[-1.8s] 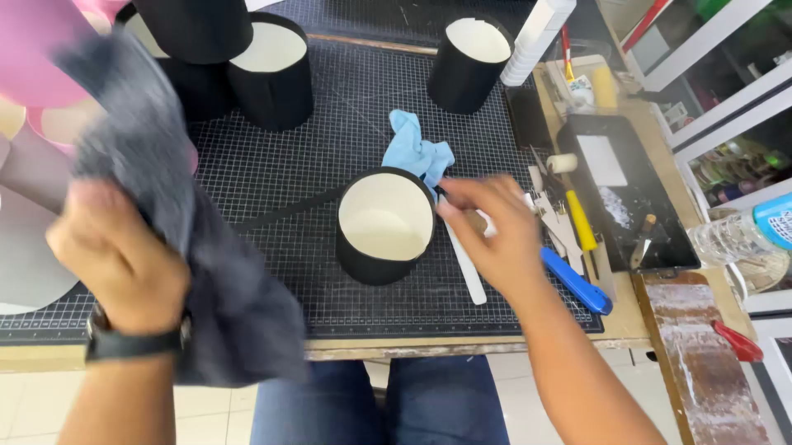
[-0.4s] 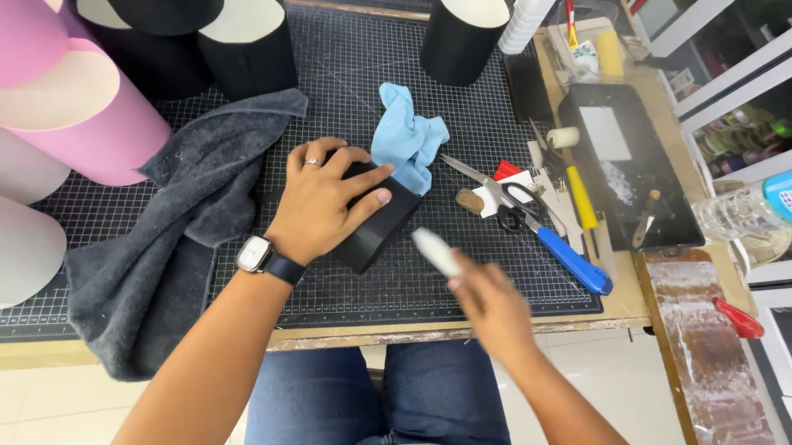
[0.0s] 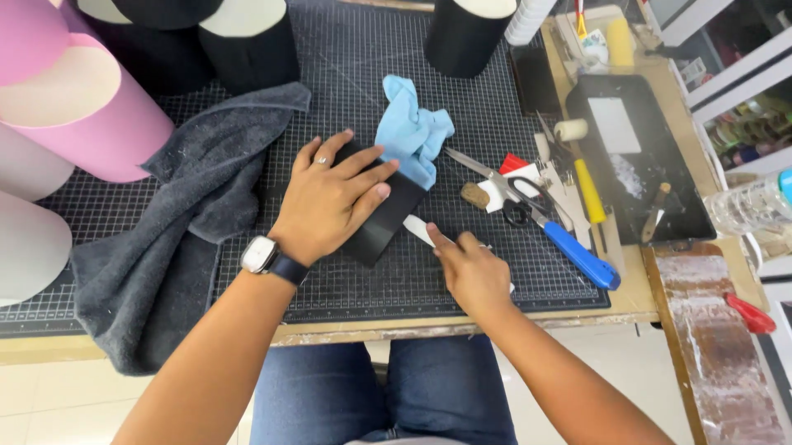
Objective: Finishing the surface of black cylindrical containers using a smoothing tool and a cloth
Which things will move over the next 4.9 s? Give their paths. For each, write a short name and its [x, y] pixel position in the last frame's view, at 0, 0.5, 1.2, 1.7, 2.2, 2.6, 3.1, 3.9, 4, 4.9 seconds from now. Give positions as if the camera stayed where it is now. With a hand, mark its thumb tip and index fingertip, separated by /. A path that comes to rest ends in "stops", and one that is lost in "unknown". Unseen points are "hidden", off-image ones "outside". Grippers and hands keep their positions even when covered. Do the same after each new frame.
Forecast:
black cylindrical container: [369, 205] [379, 197] [389, 194] [390, 195] [387, 200] [385, 202] [387, 205] [391, 200] stops
white flat smoothing tool: [443, 245] [423, 257] [430, 254] [433, 251] [454, 235] [427, 257] [453, 245] [424, 269] [435, 262] [408, 294]
left hand: [389, 189]/[394, 169] [416, 157]/[409, 156] [437, 151]/[409, 170] [438, 153]/[407, 173] [444, 159]/[408, 172] [446, 160]/[406, 178] [445, 159]/[405, 174] [428, 189]/[424, 175] [434, 180]/[428, 170] [429, 186]/[426, 180]
right hand: [435, 251]/[435, 242] [424, 269]/[414, 249] [428, 264]/[430, 267] [439, 261]/[438, 267] [450, 242]/[454, 247] [433, 270]/[432, 277] [449, 252]/[445, 247] [432, 285]/[427, 284] [443, 268]/[436, 258] [407, 312]/[402, 291]

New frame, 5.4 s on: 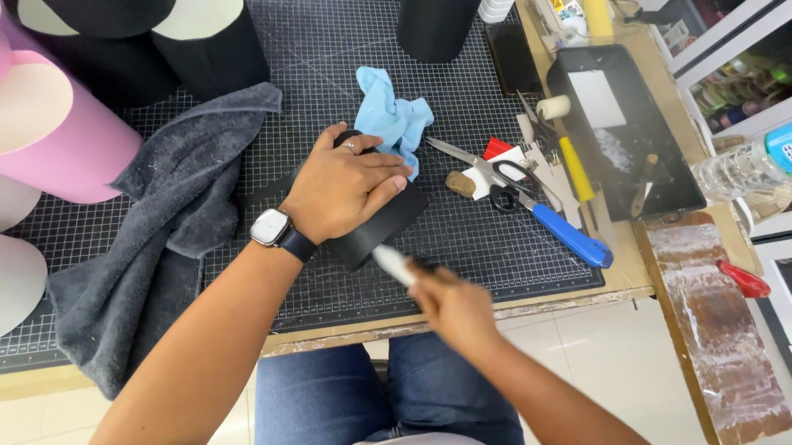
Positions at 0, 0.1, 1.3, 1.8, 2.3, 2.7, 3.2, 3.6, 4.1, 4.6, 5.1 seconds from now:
black cylindrical container: [364, 201] [365, 199] [380, 196] [378, 205] [383, 185] [381, 175] [313, 190] [315, 196] [317, 199] [363, 220] [379, 206]
white flat smoothing tool: [406, 273] [407, 271] [428, 258] [438, 251] [449, 239] [489, 127] [457, 125] [423, 196] [439, 113] [470, 242] [448, 264]
light blue cloth: [392, 116] [392, 116] [392, 116] [392, 116] [392, 116] [392, 116] [419, 147] [390, 227] [389, 134] [424, 123] [424, 123]
left hand: [404, 181]/[401, 178] [406, 177]/[402, 174] [447, 158]/[403, 168] [444, 162]/[399, 184] [456, 167]/[427, 131] [421, 229]/[370, 140] [340, 225]/[261, 156] [339, 227]/[271, 158] [331, 220]/[279, 150] [407, 273]/[371, 179] [419, 249]/[387, 162]
right hand: [416, 288]/[404, 269] [419, 275]/[418, 273] [432, 272]/[421, 256] [439, 264]/[444, 270] [449, 251]/[438, 229] [467, 141]/[474, 127] [441, 143]/[443, 147] [384, 213]/[407, 212] [397, 121]/[416, 121] [476, 268]/[481, 232] [448, 274]/[434, 243]

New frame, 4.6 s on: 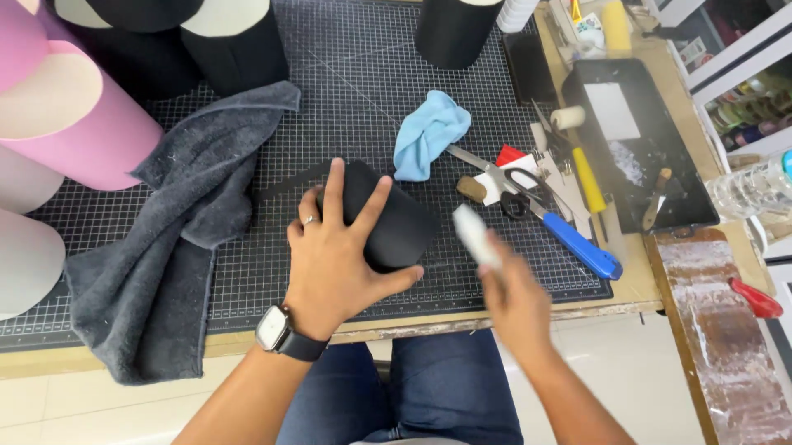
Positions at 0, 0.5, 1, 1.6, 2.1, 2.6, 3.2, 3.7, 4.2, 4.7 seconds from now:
black cylindrical container: [377, 219] [394, 206] [395, 204] [405, 202] [399, 206] [404, 196] [415, 197] stops
white flat smoothing tool: [481, 247] [458, 269] [434, 284] [468, 261] [481, 247] [465, 250] [457, 269] [470, 257] [450, 261] [458, 253]
left hand: [418, 274]/[388, 179] [431, 251]/[405, 163] [424, 260]/[406, 166] [465, 220]/[421, 151] [448, 166]/[415, 154] [480, 193]/[437, 166] [445, 248]/[412, 159] [438, 248]/[418, 160] [460, 218]/[433, 139] [474, 217]/[433, 145]
right hand: [486, 273]/[493, 238] [457, 278]/[444, 247] [443, 302]/[433, 299] [460, 271]/[457, 271] [479, 259]/[467, 237] [468, 266]/[462, 268] [458, 284]/[454, 285] [473, 266]/[459, 240] [457, 281]/[440, 252] [460, 271]/[455, 263]

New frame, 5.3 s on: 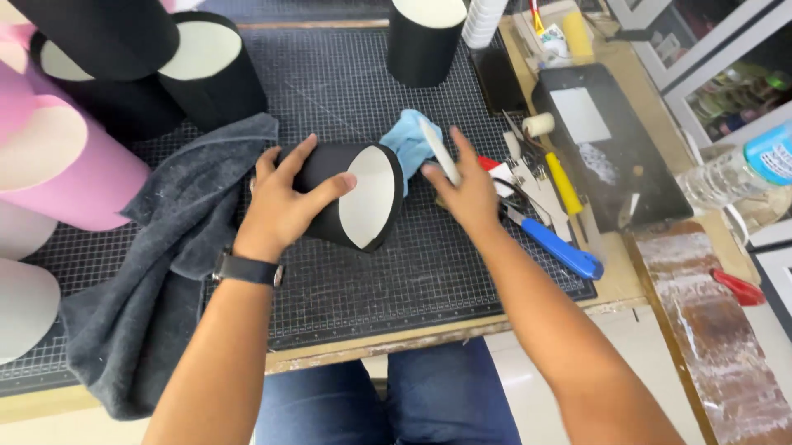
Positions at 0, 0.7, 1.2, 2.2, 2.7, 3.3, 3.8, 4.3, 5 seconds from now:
black cylindrical container: [343, 194] [328, 186] [334, 186] [328, 186] [331, 194] [338, 191] [338, 197] stops
white flat smoothing tool: [443, 156] [413, 159] [416, 216] [444, 189] [446, 188] [426, 161] [430, 158] [430, 171] [427, 206]
light blue cloth: [410, 140] [396, 177] [394, 207] [396, 111] stops
small brown rubber block: [451, 199] [451, 199] [451, 199] hidden hidden [406, 171] [405, 168] [407, 179] [407, 221]
left hand: [353, 184]/[312, 141] [338, 175]/[304, 138] [344, 167]/[308, 133] [326, 182]/[300, 139] [335, 195]/[305, 142] [349, 202]/[317, 145] [353, 215]/[320, 150] [358, 214]/[322, 150] [362, 215]/[328, 151]
right hand: [421, 171]/[450, 129] [392, 180]/[400, 174] [396, 207]/[398, 210] [434, 205]/[446, 191] [430, 202]/[448, 193] [391, 175]/[412, 155] [393, 172]/[410, 153] [395, 183]/[415, 165] [392, 220]/[409, 210]

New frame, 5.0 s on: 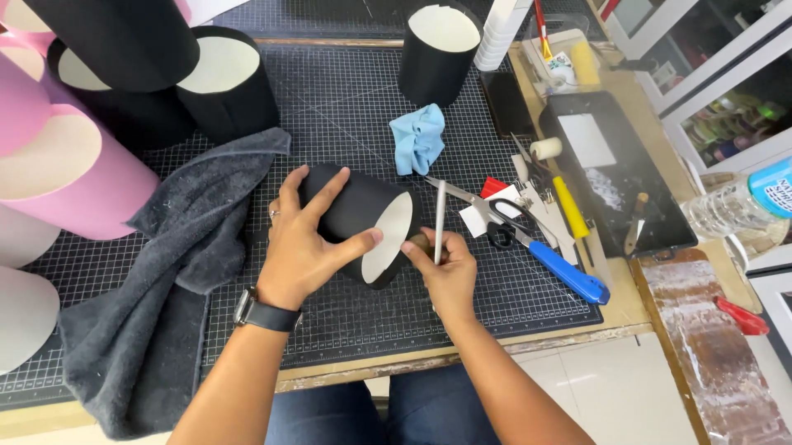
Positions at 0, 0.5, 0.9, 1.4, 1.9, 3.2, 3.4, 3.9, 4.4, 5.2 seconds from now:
black cylindrical container: [360, 221] [356, 218] [357, 218] [362, 218] [362, 220] [361, 218] [361, 218] [360, 218] [362, 217] [382, 232]
white flat smoothing tool: [439, 230] [469, 215] [440, 210] [453, 205] [459, 213] [453, 212] [449, 221] [475, 224] [441, 228] [467, 291]
small brown rubber block: [420, 245] [439, 222] [423, 219] [428, 205] [433, 216] [428, 211] [429, 221] [439, 226] [426, 236] [504, 155]
left hand: [380, 241]/[346, 174] [372, 231]/[337, 168] [377, 233]/[344, 169] [379, 235]/[349, 170] [377, 230]/[350, 167] [375, 230]/[349, 165] [381, 232]/[356, 166] [380, 229]/[352, 166] [377, 230]/[351, 166] [415, 276]/[393, 195]
right hand: [404, 243]/[421, 233] [435, 219]/[437, 203] [418, 224]/[427, 209] [424, 209]/[435, 199] [432, 219]/[441, 204] [426, 210]/[438, 199] [425, 222]/[437, 213] [438, 231]/[444, 220] [424, 236]/[429, 231] [454, 298]/[448, 272]

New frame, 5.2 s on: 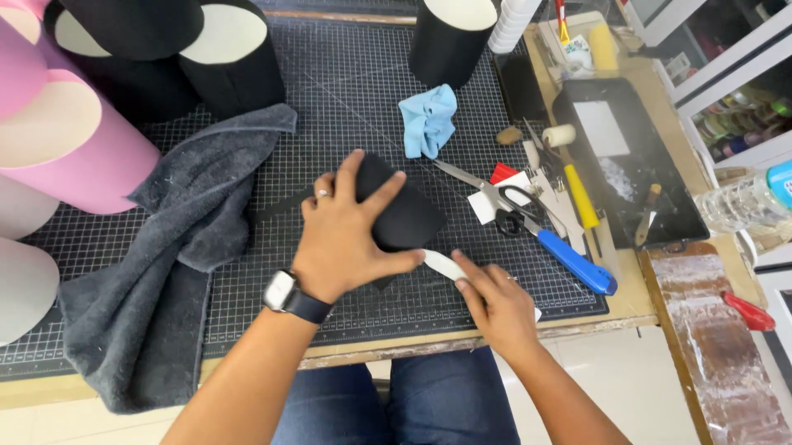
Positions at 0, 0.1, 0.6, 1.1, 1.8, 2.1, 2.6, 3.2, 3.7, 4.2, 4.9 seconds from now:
black cylindrical container: [390, 216] [392, 216] [400, 217] [408, 210] [385, 217] [383, 217] [385, 219] [384, 217] [384, 224] [380, 222] [385, 238]
white flat smoothing tool: [473, 279] [473, 276] [453, 291] [471, 267] [453, 281] [448, 287] [475, 269] [461, 281] [464, 285] [448, 293] [464, 287]
left hand: [422, 263]/[402, 178] [427, 261]/[405, 181] [437, 258]/[413, 179] [474, 224]/[430, 156] [449, 231]/[414, 179] [453, 229]/[420, 182] [473, 219]/[425, 187] [469, 220]/[425, 185] [462, 226]/[424, 190] [461, 225]/[423, 189] [445, 253]/[408, 198]
right hand: [459, 287]/[454, 260] [461, 280]/[457, 257] [437, 294]/[439, 293] [456, 270]/[454, 248] [442, 284]/[436, 272] [432, 291]/[432, 283] [461, 269]/[456, 252] [445, 287]/[453, 291] [452, 289]/[447, 269] [442, 304]/[446, 303] [446, 287]/[445, 282]

